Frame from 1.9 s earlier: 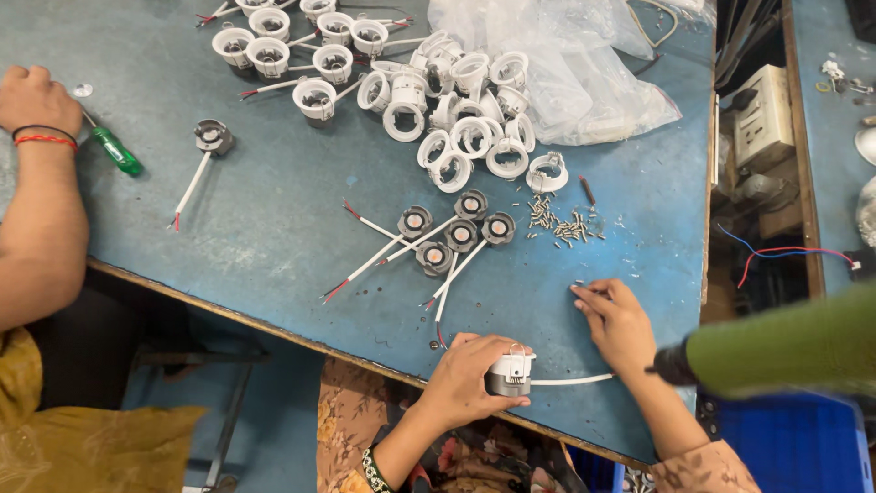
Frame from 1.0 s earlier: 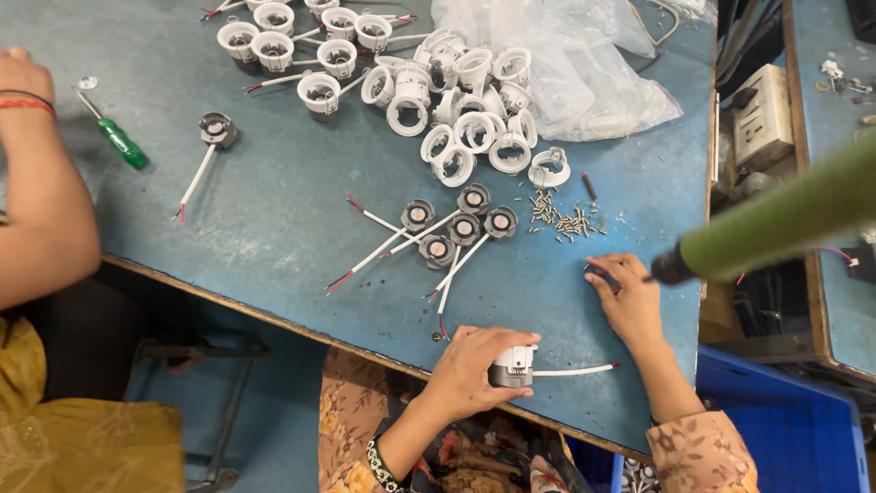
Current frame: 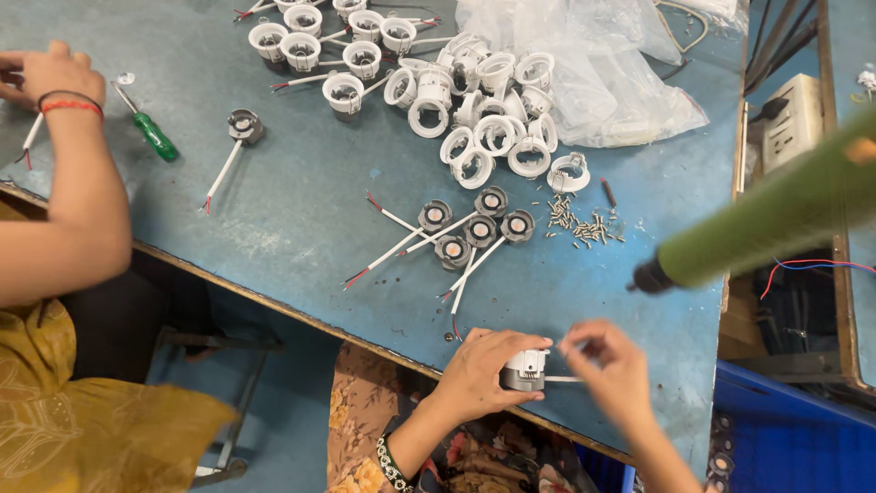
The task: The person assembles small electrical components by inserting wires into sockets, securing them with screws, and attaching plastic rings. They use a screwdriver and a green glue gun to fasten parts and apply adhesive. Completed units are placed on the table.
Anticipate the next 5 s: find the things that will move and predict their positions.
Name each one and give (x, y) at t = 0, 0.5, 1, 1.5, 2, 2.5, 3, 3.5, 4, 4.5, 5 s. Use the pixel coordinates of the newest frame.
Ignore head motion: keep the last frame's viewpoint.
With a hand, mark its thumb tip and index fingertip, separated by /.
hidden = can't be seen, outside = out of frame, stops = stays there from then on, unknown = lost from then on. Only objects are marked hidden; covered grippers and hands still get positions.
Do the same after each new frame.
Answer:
white and grey light housing with wire: (524, 370) (522, 372) (522, 374) (521, 373) (521, 368) (514, 359) (507, 371) (378, 175) (341, 132) (345, 140) (345, 140)
green electric screwdriver: (766, 219) (766, 219) (759, 316) (700, 416) (678, 391) (607, 369) (700, 347) (761, 351) (758, 343) (763, 299) (766, 302)
small metal screw: (558, 346) (532, 372) hidden hidden hidden hidden hidden hidden hidden hidden hidden
grey round LED module with white wire: (434, 215) (434, 215) (434, 215) (434, 215) (434, 215) (434, 215) (434, 215) (434, 215) (434, 215) (434, 215) (419, 254)
left hand: (541, 402)/(547, 343) (540, 396)/(547, 346) (542, 402)/(541, 348) (543, 393)/(545, 351) (541, 389)/(543, 349) (534, 377)/(535, 337) (506, 403)/(527, 347) (396, 202)/(387, 163) (345, 155)/(364, 135) (434, 226)/(442, 188) (425, 261)/(417, 228)
right hand: (564, 348)/(570, 339) (541, 393)/(543, 379) (738, 352)/(752, 314) (609, 399)/(617, 390) (600, 377)/(608, 371) (572, 369)/(588, 364) (647, 357)/(654, 348) (691, 347)/(706, 340) (660, 357)/(677, 333) (647, 333)/(661, 305) (509, 384)/(521, 338)

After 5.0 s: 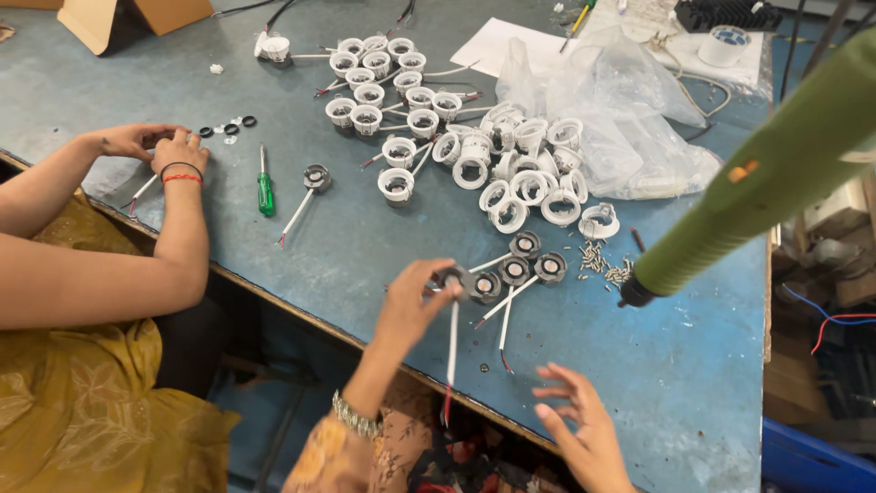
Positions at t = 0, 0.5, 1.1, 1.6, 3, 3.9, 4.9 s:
grey round LED module with white wire: (453, 283) (532, 399) (538, 395) (543, 393) (529, 388) (531, 389) (538, 397)
left hand: (459, 290)/(452, 261) (528, 392)/(532, 368) (540, 397)/(535, 366) (531, 386)/(534, 363) (527, 379)/(530, 361) (529, 382)/(528, 369) (524, 411)/(539, 371)
right hand: (540, 411)/(551, 367) (531, 423)/(539, 374) (552, 403)/(540, 374) (555, 396)/(540, 367) (542, 393)/(537, 364) (531, 408)/(539, 368) (539, 422)/(551, 400)

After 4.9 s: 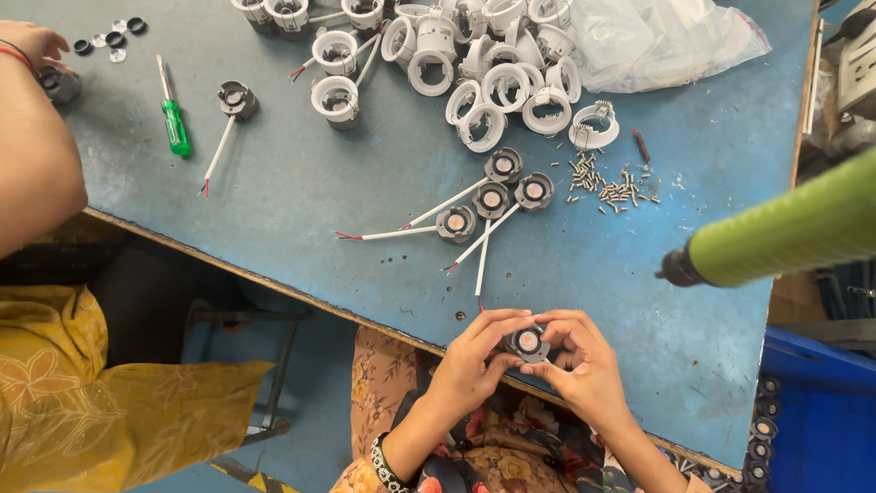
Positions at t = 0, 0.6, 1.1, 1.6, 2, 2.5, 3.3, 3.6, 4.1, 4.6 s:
grey round LED module with white wire: (528, 341) (374, 265) (341, 172) (362, 179) stops
grey round LED module with white wire: (456, 223) (456, 223) (456, 223) (446, 209) (484, 282) stops
left hand: (513, 358)/(529, 318) (380, 288)/(367, 241) (362, 191)/(333, 152) (449, 232)/(440, 189) (480, 292)/(468, 265) (466, 295)/(465, 269) (474, 291)/(460, 280) (462, 288)/(463, 274) (467, 298)/(464, 274) (479, 302)/(461, 279)
right hand: (530, 365)/(543, 343) (572, 359)/(589, 337) (571, 366)/(588, 342) (546, 358)/(567, 330) (489, 325)/(510, 287) (473, 322)/(492, 286) (478, 313)/(487, 296) (477, 320)/(485, 279) (479, 324)/(482, 278) (482, 317)/(487, 279)

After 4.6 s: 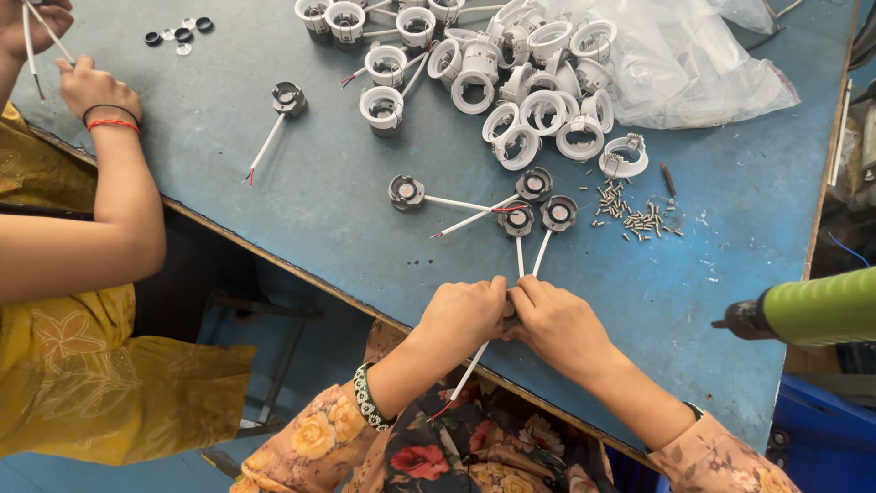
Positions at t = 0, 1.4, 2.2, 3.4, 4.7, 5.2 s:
left hand: (506, 324)/(490, 299) (496, 312)/(487, 299) stops

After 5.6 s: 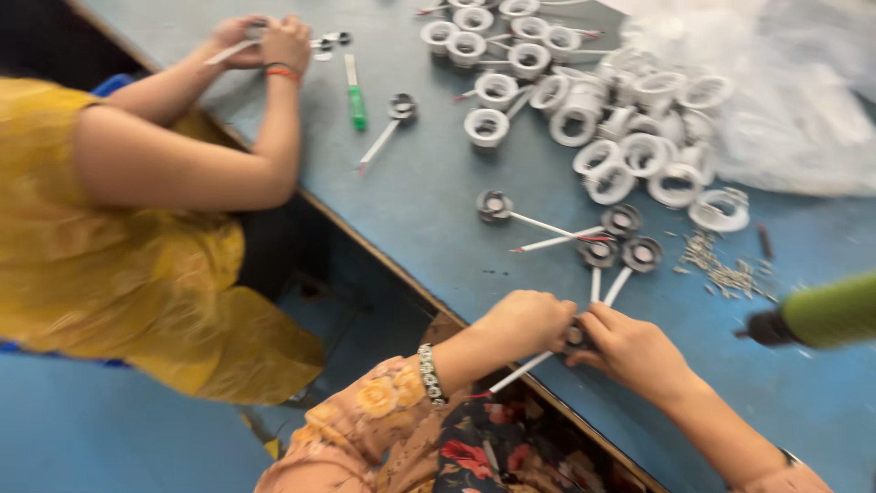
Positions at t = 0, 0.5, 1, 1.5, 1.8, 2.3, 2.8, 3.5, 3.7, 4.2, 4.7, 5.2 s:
grey round LED module with white wire: (576, 334) (572, 336) (564, 325) (513, 234) (501, 204) (493, 198) stops
grey round LED module with white wire: (598, 249) (598, 249) (598, 249) (610, 255) (600, 275) (576, 314) stops
left hand: (564, 338)/(554, 322) (566, 338)/(553, 323) (558, 353)/(568, 305) (517, 260)/(520, 223) (513, 221)/(502, 178) (562, 324)/(575, 292) (572, 317)/(564, 300) (567, 317)/(560, 299) (567, 318)/(560, 299) (569, 323)/(565, 298) (564, 320)/(565, 301) (571, 320)/(555, 302)
right hand: (568, 364)/(582, 327) (569, 366)/(585, 329) (574, 346)/(588, 299) (594, 273)/(617, 231) (589, 296)/(600, 263) (570, 352)/(592, 308) (574, 349)/(589, 312) (572, 349)/(589, 313) (575, 346)/(589, 309) (573, 348)/(592, 313) (573, 355)/(589, 311) (573, 357)/(590, 314)

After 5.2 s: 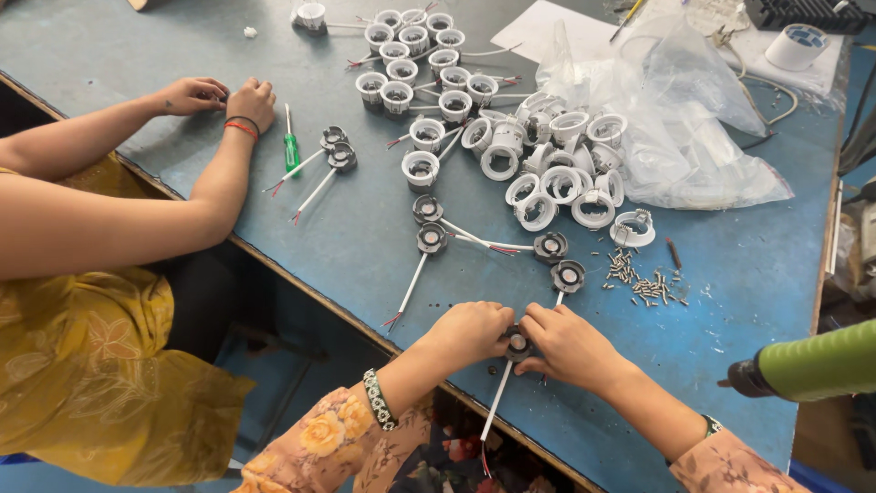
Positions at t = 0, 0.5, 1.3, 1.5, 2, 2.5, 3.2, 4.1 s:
left hand: (514, 342)/(498, 327) (512, 340)/(501, 326) (513, 348)/(503, 324) (513, 346)/(501, 324) (492, 329)/(496, 313) (451, 307)/(454, 318) (461, 320)/(459, 314) (456, 313)/(454, 321)
right hand: (519, 377)/(528, 334) (518, 372)/(525, 327) (515, 368)/(526, 331) (514, 363)/(527, 330) (516, 364)/(527, 329) (560, 336)/(568, 337) (560, 333)/(567, 323) (562, 319)/(571, 304)

